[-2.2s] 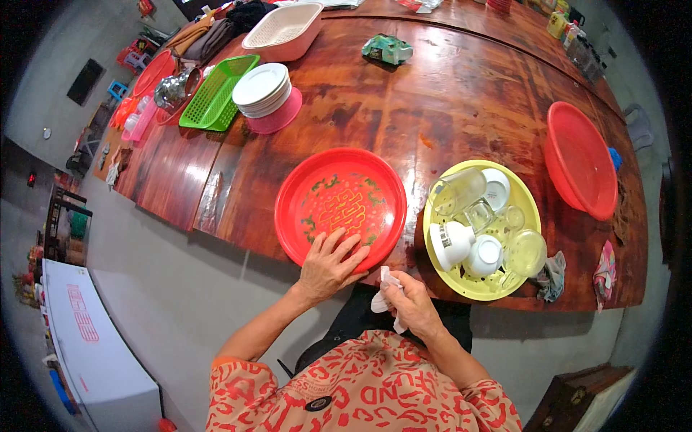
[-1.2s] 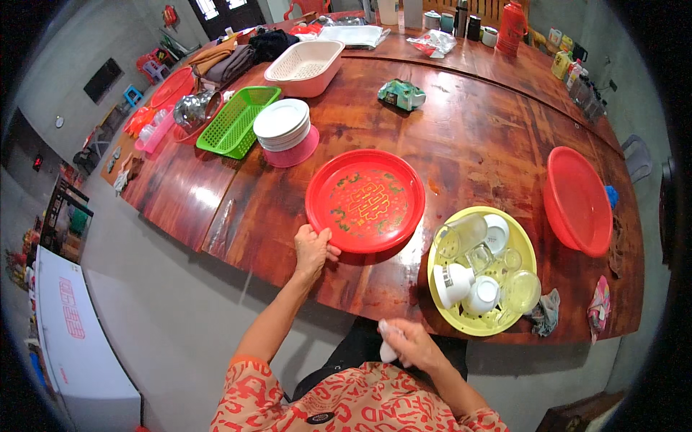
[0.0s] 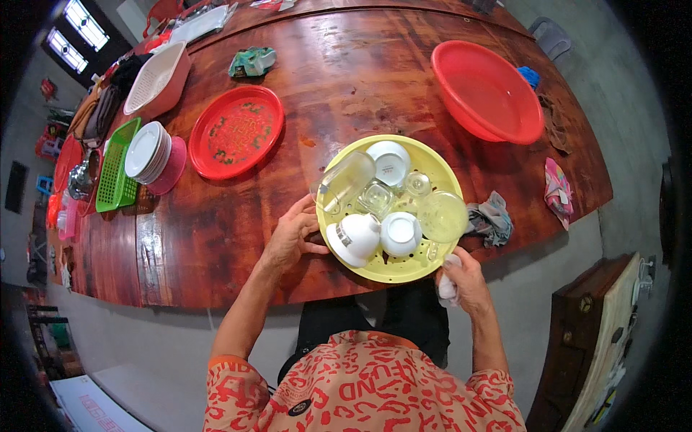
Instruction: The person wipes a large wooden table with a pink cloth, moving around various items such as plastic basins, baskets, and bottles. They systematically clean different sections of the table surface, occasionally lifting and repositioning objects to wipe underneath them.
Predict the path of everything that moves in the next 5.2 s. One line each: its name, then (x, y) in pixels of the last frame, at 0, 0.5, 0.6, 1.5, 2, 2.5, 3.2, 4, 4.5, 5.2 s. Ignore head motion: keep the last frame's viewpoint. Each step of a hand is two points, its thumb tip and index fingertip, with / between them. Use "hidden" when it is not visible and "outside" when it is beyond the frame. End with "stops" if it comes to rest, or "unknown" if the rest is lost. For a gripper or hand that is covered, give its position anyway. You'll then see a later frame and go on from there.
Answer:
yellow colander with cups and glasses: (389, 208) (394, 202) (391, 202) (289, 122) (238, 119) (243, 124) (240, 118) stops
small white cloth: (448, 284) (440, 271) (439, 267) (367, 160) (298, 130) (300, 134) (307, 170) hidden hidden hidden
pink patterned cloth: (558, 192) (558, 192) (558, 192) (558, 192) (558, 192) (558, 192) (558, 192) (557, 183) (554, 193) (516, 199)
grey rag: (490, 219) (490, 219) (490, 219) (490, 219) (490, 219) (490, 219) (490, 219) (490, 219) (505, 220) (331, 216)
left hand: (315, 214)/(319, 193) (336, 216)/(337, 192) (333, 217)/(334, 193) (244, 155)/(244, 137) (208, 158)/(204, 143) (214, 159)/(214, 149) (272, 183)/(284, 170) (368, 256)/(370, 251) (498, 252)/(514, 220) (327, 228)/(336, 215)
right hand: (443, 260)/(438, 250) (438, 248)/(432, 232) (437, 246)/(431, 230) (354, 136)/(347, 131) (286, 115)/(280, 115) (289, 119)/(284, 123) (313, 184)/(314, 150) (561, 190)/(574, 182) (542, 192)/(550, 182) (499, 223)/(509, 189)

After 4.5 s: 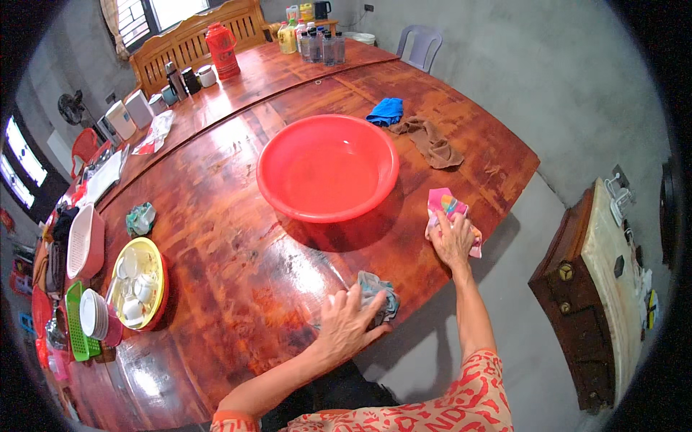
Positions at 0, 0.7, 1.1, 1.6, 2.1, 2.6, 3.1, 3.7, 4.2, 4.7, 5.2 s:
small white cloth: hidden hidden hidden hidden (223, 368) (205, 370) (215, 378) (198, 368) (134, 309) stops
pink patterned cloth: (451, 219) (397, 259) (308, 322) (266, 304) (257, 241) (230, 288) (208, 297) (198, 304) (224, 346) (195, 296) (234, 359)
grey rag: (374, 297) (223, 345) (144, 372) (137, 372) (142, 387) stops
left hand: (383, 327)/(384, 293) (224, 355)/(225, 344) (152, 382)/(141, 371) (151, 378)/(137, 371) (222, 369)/(214, 355) (212, 374)/(207, 363) (213, 376)/(211, 369) (199, 371)/(193, 356) (155, 303)/(147, 294) (149, 329)/(133, 317) (195, 351)/(185, 341)
right hand: (435, 228)/(440, 213) (388, 290)/(385, 254) (298, 324)/(308, 311) (259, 334)/(260, 307) (237, 248)/(241, 240) (252, 302)/(234, 267) (223, 310)/(205, 298) (213, 330)/(199, 317) (236, 371)/(221, 360) (188, 317)/(181, 305) (236, 384)/(223, 370)

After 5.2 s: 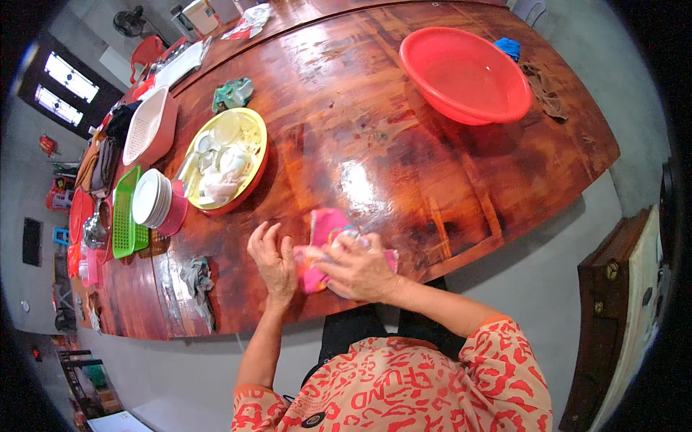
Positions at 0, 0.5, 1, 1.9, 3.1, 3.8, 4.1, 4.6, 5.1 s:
pink patterned cloth: (338, 251) (362, 151) (354, 126) (369, 204) (450, 192) (413, 128) (359, 181) (395, 242) (469, 173)
left hand: (288, 238)/(277, 227) (349, 234)/(336, 206) (346, 234)/(334, 210) (353, 236)/(329, 198) (353, 231)/(338, 206) (356, 234)/(340, 205) (346, 226)/(321, 195) (319, 216)/(318, 204) (374, 169)/(364, 156)
right hand: (330, 282)/(321, 263) (350, 166)/(348, 147) (337, 136)/(333, 121) (338, 234)/(337, 214) (435, 209)/(438, 189) (398, 132)/(393, 116) (345, 197)/(337, 179) (379, 261)/(370, 238) (455, 179)/(453, 160)

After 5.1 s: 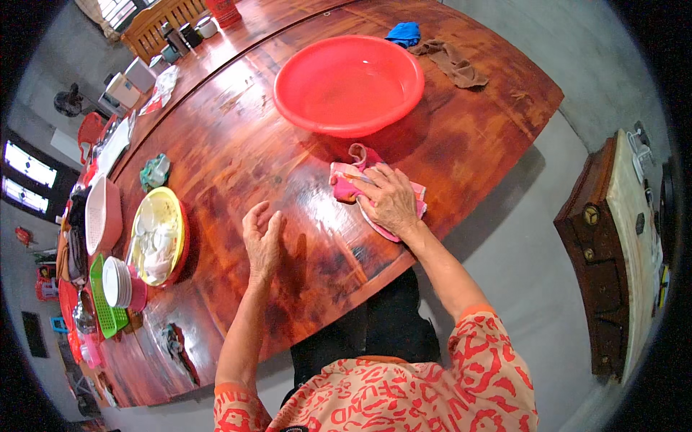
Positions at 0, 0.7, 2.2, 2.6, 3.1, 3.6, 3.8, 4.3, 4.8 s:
pink patterned cloth: (373, 188) (486, 145) (460, 142) (460, 142) (460, 142) (451, 142) (450, 151) (406, 162) (371, 81)
large red plastic basin: (348, 85) (348, 85) (338, 95) (291, 118) (276, 122) (284, 127) stops
left hand: (277, 215)/(267, 204) (316, 191)/(316, 191) (347, 159)/(340, 160) (308, 189)/(301, 188) (301, 190)/(295, 190) (311, 195)/(306, 194) (309, 199)/(303, 198) (393, 220)/(365, 205) (400, 218)/(357, 203)
right hand: (362, 197)/(354, 180) (478, 139)/(484, 126) (405, 125)/(399, 119) (366, 142)/(360, 138) (344, 130)/(338, 128) (441, 135)/(441, 118) (456, 159)/(453, 133) (415, 172)/(401, 159) (361, 88)/(352, 78)

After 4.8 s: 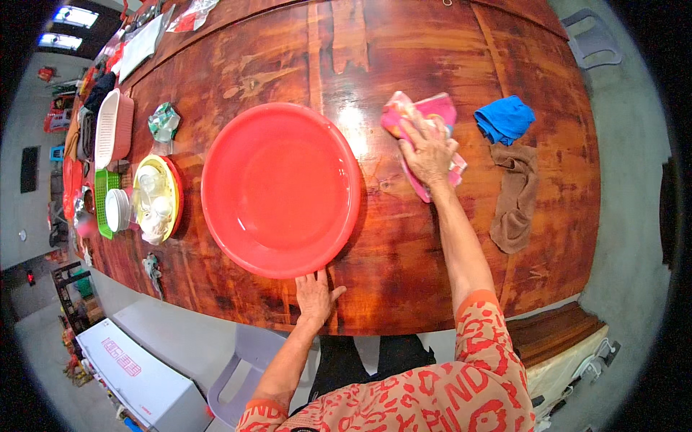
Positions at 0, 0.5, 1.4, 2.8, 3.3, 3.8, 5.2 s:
pink patterned cloth: (423, 136) (384, 228) (433, 154) (452, 177) (376, 249) (382, 286) (464, 275)
right hand: (403, 145)/(403, 125) (354, 255)/(357, 251) (413, 158)/(414, 135) (442, 181)/(439, 159) (360, 264)/(359, 244) (370, 302)/(367, 289) (457, 285)/(463, 271)

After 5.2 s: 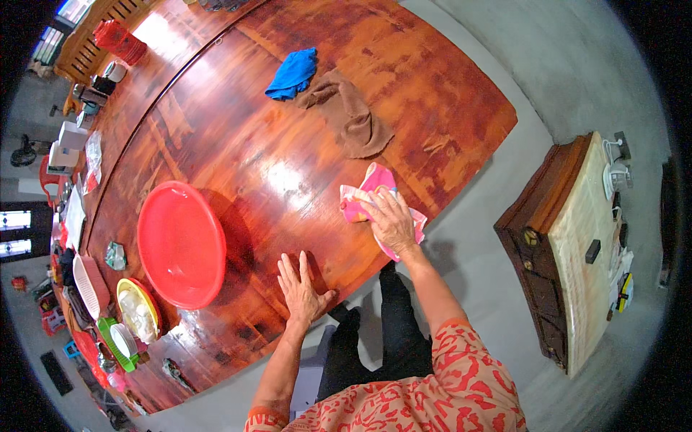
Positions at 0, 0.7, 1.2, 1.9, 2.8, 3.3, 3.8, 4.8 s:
pink patterned cloth: (378, 206) (428, 119) (391, 179) (436, 153) (484, 115) (441, 172) (451, 150) (459, 87)
left hand: (333, 293)/(302, 253) (370, 246)/(341, 200) (360, 243)/(339, 199) (345, 246)/(335, 206) (342, 247)/(329, 209) (337, 246)/(333, 205) (342, 243)/(332, 209) (363, 256)/(336, 218)
right hand: (374, 218)/(365, 203) (421, 128)/(413, 109) (379, 193)/(375, 172) (430, 169)/(426, 149) (474, 117)/(478, 103) (452, 155)/(442, 142) (453, 147)/(468, 123) (448, 90)/(450, 71)

